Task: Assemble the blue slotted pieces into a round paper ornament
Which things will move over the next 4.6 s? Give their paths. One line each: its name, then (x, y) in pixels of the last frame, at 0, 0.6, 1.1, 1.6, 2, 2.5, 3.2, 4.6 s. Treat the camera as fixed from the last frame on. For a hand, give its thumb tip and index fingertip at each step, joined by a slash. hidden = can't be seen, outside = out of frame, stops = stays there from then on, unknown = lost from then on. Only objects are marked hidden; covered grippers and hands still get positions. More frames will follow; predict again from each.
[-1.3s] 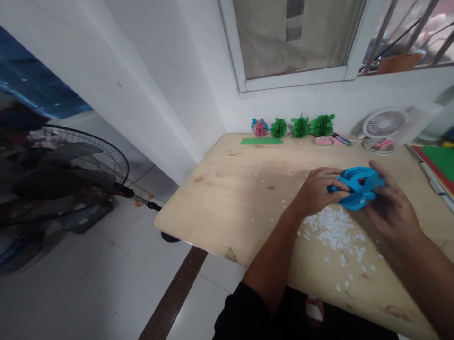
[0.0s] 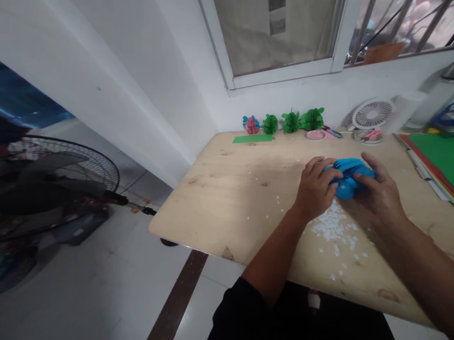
left hand: (336, 183)/(342, 179) (342, 188)/(343, 187) (345, 189)/(345, 189) (345, 188)/(344, 188) (343, 188)/(341, 190) (343, 188)/(340, 187) (342, 187)/(337, 187) (339, 186)/(338, 186)

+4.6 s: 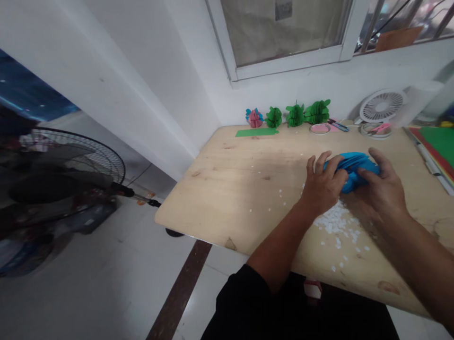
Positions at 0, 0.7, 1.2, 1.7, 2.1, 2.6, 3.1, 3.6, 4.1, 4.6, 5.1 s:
blue slotted paper ornament: (354, 171) (361, 168) (359, 169) (356, 169) (344, 173) (343, 176) stops
left hand: (343, 180)/(342, 180) (349, 187)/(343, 187) (343, 184)/(340, 186) (347, 179)/(342, 171) (333, 171)/(332, 167) (334, 172)/(333, 167) (336, 171)/(335, 170) (334, 171)/(334, 171) (338, 175)/(341, 175) (339, 177)/(343, 177) (337, 174)/(340, 174)
right hand: (353, 171)/(368, 149) (362, 169)/(379, 147) (359, 168)/(376, 147) (358, 166)/(372, 146) (346, 170)/(356, 148) (342, 174)/(349, 150) (341, 177)/(348, 151) (341, 178)/(346, 152) (340, 177)/(347, 152) (342, 181)/(346, 154) (340, 182)/(345, 154)

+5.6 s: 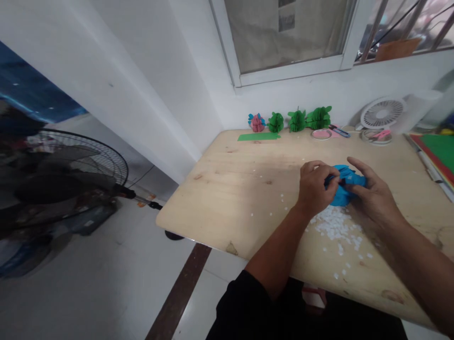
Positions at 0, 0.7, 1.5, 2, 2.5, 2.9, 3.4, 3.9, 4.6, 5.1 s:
left hand: (335, 177)/(339, 178) (344, 179)/(345, 176) (342, 179)/(343, 177) (341, 181)/(340, 180) (345, 182)/(344, 183) (343, 182)/(343, 180) (342, 177)/(343, 177) (346, 179)/(343, 180) (336, 173)/(336, 177) (338, 176)/(340, 177)
right hand: (342, 187)/(347, 158) (339, 187)/(343, 160) (337, 188)/(340, 160) (336, 190)/(338, 162) (345, 184)/(350, 157) (352, 182)/(359, 155) (346, 182)/(355, 156) (344, 176)/(353, 156) (346, 178)/(354, 156) (351, 177)/(357, 156)

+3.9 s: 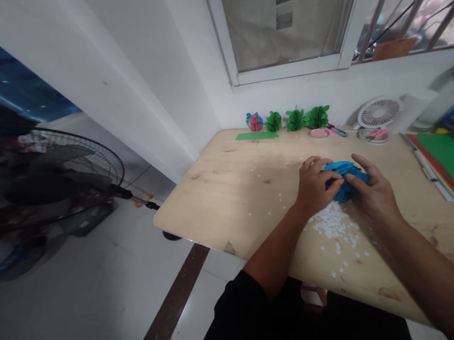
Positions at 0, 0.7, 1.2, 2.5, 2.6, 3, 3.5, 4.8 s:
blue slotted paper ornament: (345, 179) (343, 179) (344, 179) (351, 175) (352, 175) (354, 173) (356, 173) (349, 177)
left hand: (343, 179)/(340, 180) (334, 172)/(333, 177) (336, 175)/(337, 176) (349, 188)/(341, 183) (351, 192)/(344, 184) (345, 189)/(339, 188) (344, 189)/(341, 190) (336, 177)/(336, 178)
right hand: (341, 175)/(350, 155) (344, 178)/(351, 155) (348, 176)/(354, 155) (359, 172)/(366, 151) (361, 172)/(370, 151) (365, 171)/(375, 150) (364, 171)/(375, 152) (353, 170)/(362, 153)

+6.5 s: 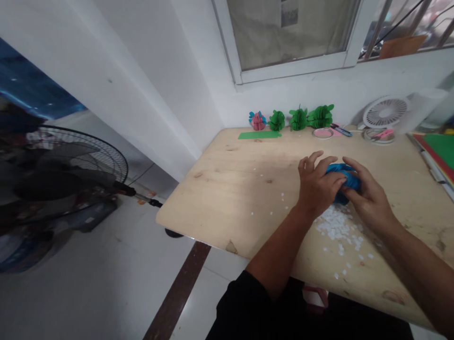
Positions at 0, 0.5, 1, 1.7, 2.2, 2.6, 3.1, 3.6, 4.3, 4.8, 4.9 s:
blue slotted paper ornament: (343, 181) (342, 182) (348, 181) (344, 182) (343, 182) (343, 182) (342, 182) (351, 179) (356, 176) (349, 178) (348, 177)
left hand: (343, 177)/(343, 180) (338, 178)/(339, 183) (340, 179)/(342, 180) (339, 178)/(339, 181) (339, 178)/(339, 179) (340, 178)/(340, 178) (335, 178)/(337, 181) (340, 183)/(345, 184) (339, 184)/(343, 180) (326, 177)/(339, 175) (325, 176)/(338, 174)

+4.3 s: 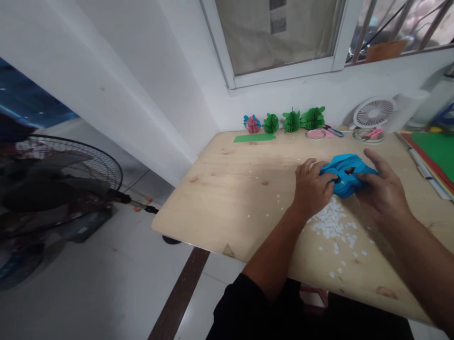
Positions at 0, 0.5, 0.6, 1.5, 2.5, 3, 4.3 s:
left hand: (332, 183)/(336, 179) (319, 177)/(332, 175) (318, 176)/(331, 174) (333, 180)/(336, 179) (338, 183)/(336, 184) stops
right hand: (354, 176)/(364, 150) (345, 177)/(355, 154) (343, 177)/(356, 154) (341, 173)/(371, 151) (346, 173)/(362, 156) (344, 174)/(360, 156) (344, 174)/(357, 158)

